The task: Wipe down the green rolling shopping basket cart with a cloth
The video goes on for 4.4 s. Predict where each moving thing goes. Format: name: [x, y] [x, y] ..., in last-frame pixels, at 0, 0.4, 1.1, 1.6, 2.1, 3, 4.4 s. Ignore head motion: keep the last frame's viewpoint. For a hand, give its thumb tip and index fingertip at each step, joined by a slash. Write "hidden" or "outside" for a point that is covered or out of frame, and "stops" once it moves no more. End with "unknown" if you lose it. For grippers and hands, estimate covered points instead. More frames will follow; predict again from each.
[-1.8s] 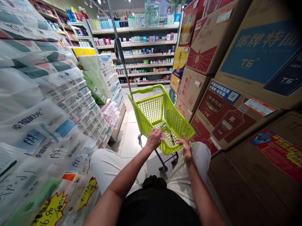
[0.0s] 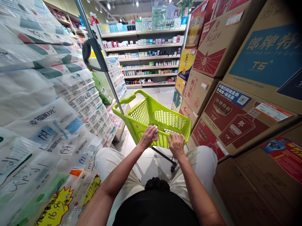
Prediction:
pinkish cleaning cloth: [155, 134] [149, 134] [136, 128] [125, 128] [134, 131] [153, 135] [166, 137]
left hand: [149, 132]/[154, 127] [144, 136]/[149, 128] [131, 128]/[135, 121] [127, 131]/[125, 124] [132, 131]/[133, 126] [155, 140]/[156, 132] [166, 138]/[169, 134]
right hand: [169, 138]/[169, 133] [161, 138]/[160, 132] [157, 139]/[156, 132] [159, 140]/[157, 133] [161, 140]/[158, 133] [179, 142]/[172, 134] [183, 144]/[176, 137]

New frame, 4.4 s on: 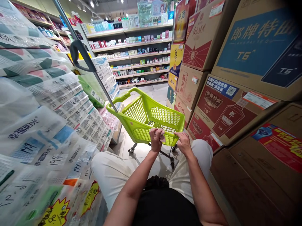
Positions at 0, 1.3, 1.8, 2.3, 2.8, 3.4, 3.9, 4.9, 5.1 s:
green shopping basket cart: [149, 117] [148, 118] [150, 118] [156, 120] [156, 121] [157, 122] stops
pinkish cleaning cloth: [161, 135] [136, 129] [133, 133] [135, 135] [137, 136] [139, 135] [135, 134] [134, 129] [149, 132]
left hand: [161, 136]/[164, 132] [141, 132]/[136, 127] [137, 135]/[133, 134] unknown
right hand: [178, 140]/[172, 134] [177, 137]/[175, 135] [182, 133]/[181, 132] [167, 134]/[164, 127] [167, 137]/[165, 131] [166, 138]/[165, 132] stops

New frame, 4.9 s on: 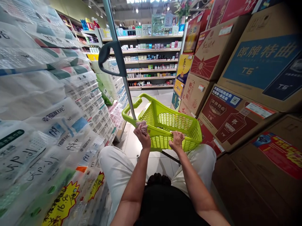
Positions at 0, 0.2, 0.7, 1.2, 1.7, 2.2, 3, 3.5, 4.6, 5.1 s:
green shopping basket cart: [163, 124] [163, 125] [163, 125] [162, 124] [163, 124] [164, 125] [165, 124] [168, 125] stops
pinkish cleaning cloth: [143, 127] [156, 132] [159, 132] [149, 135] [148, 138] [142, 139] [140, 136] [144, 136] [143, 117] [136, 109]
left hand: [147, 132]/[143, 126] [155, 137]/[156, 129] [157, 136]/[159, 127] [151, 139]/[151, 133] [150, 141]/[150, 135] [145, 140]/[141, 136] [143, 135]/[140, 132] [145, 135]/[142, 134] [145, 123]/[147, 117] [137, 108]/[135, 106]
right hand: [171, 142]/[171, 135] [172, 141]/[171, 134] [172, 142]/[171, 134] [172, 142]/[170, 134] [172, 142]/[171, 134] [174, 141]/[173, 135] [164, 136]/[161, 131] [167, 136]/[165, 131] stops

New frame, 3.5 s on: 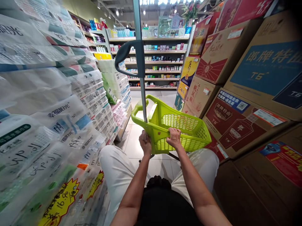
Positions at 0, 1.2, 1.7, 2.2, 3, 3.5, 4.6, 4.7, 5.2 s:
pinkish cleaning cloth: [145, 136] [146, 116] [139, 108] [148, 118] [142, 126] [156, 131] [151, 140] [152, 134] [152, 133]
left hand: [146, 135]/[144, 134] [148, 123]/[150, 117] [141, 108]/[139, 105] [145, 113]/[146, 112] [141, 136]/[145, 128] [155, 141]/[159, 131] [152, 144]/[153, 139] [152, 142]/[153, 136] [152, 141]/[153, 135]
right hand: [169, 137]/[167, 132] [170, 138]/[168, 133] [169, 137]/[168, 132] [171, 139]/[169, 136] [172, 140]/[170, 137] [172, 141]/[169, 136] [174, 142]/[172, 132] [173, 142]/[171, 131] [169, 138]/[169, 132]

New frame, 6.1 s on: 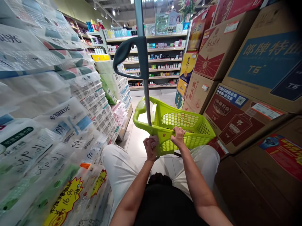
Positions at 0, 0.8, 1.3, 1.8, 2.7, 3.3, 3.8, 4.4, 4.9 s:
green shopping basket cart: [173, 126] [175, 127] [177, 128] [172, 126] [164, 122] [157, 125] [158, 136] [153, 136] [151, 137]
pinkish cleaning cloth: [153, 141] [143, 128] [151, 132] [143, 128] [141, 116] [132, 115] [131, 110] [155, 104] [131, 100]
left hand: [154, 145]/[154, 141] [142, 138]/[143, 127] [151, 139]/[152, 131] [142, 134]/[141, 125] [141, 123]/[141, 114] [132, 121]/[132, 114] [130, 112]/[132, 110] [152, 107]/[154, 104] [129, 107]/[129, 100]
right hand: [173, 136]/[172, 132] [170, 138]/[169, 134] [170, 140]/[167, 133] [163, 140]/[159, 127] [168, 135]/[171, 136] [155, 142]/[155, 142] [158, 100]/[158, 98] [160, 103]/[160, 99] [159, 103]/[159, 99]

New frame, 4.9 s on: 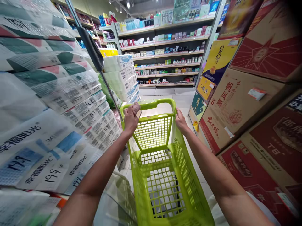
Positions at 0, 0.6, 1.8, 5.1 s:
pinkish cleaning cloth: [135, 109] [153, 103] [167, 115] [163, 127]
left hand: [133, 117]/[133, 108] [158, 111]/[155, 102] [163, 117]/[170, 114] [165, 125]/[162, 123]
right hand: [176, 114]/[175, 106] [174, 115]/[174, 106] [175, 114]/[174, 107] [175, 121]/[170, 109]

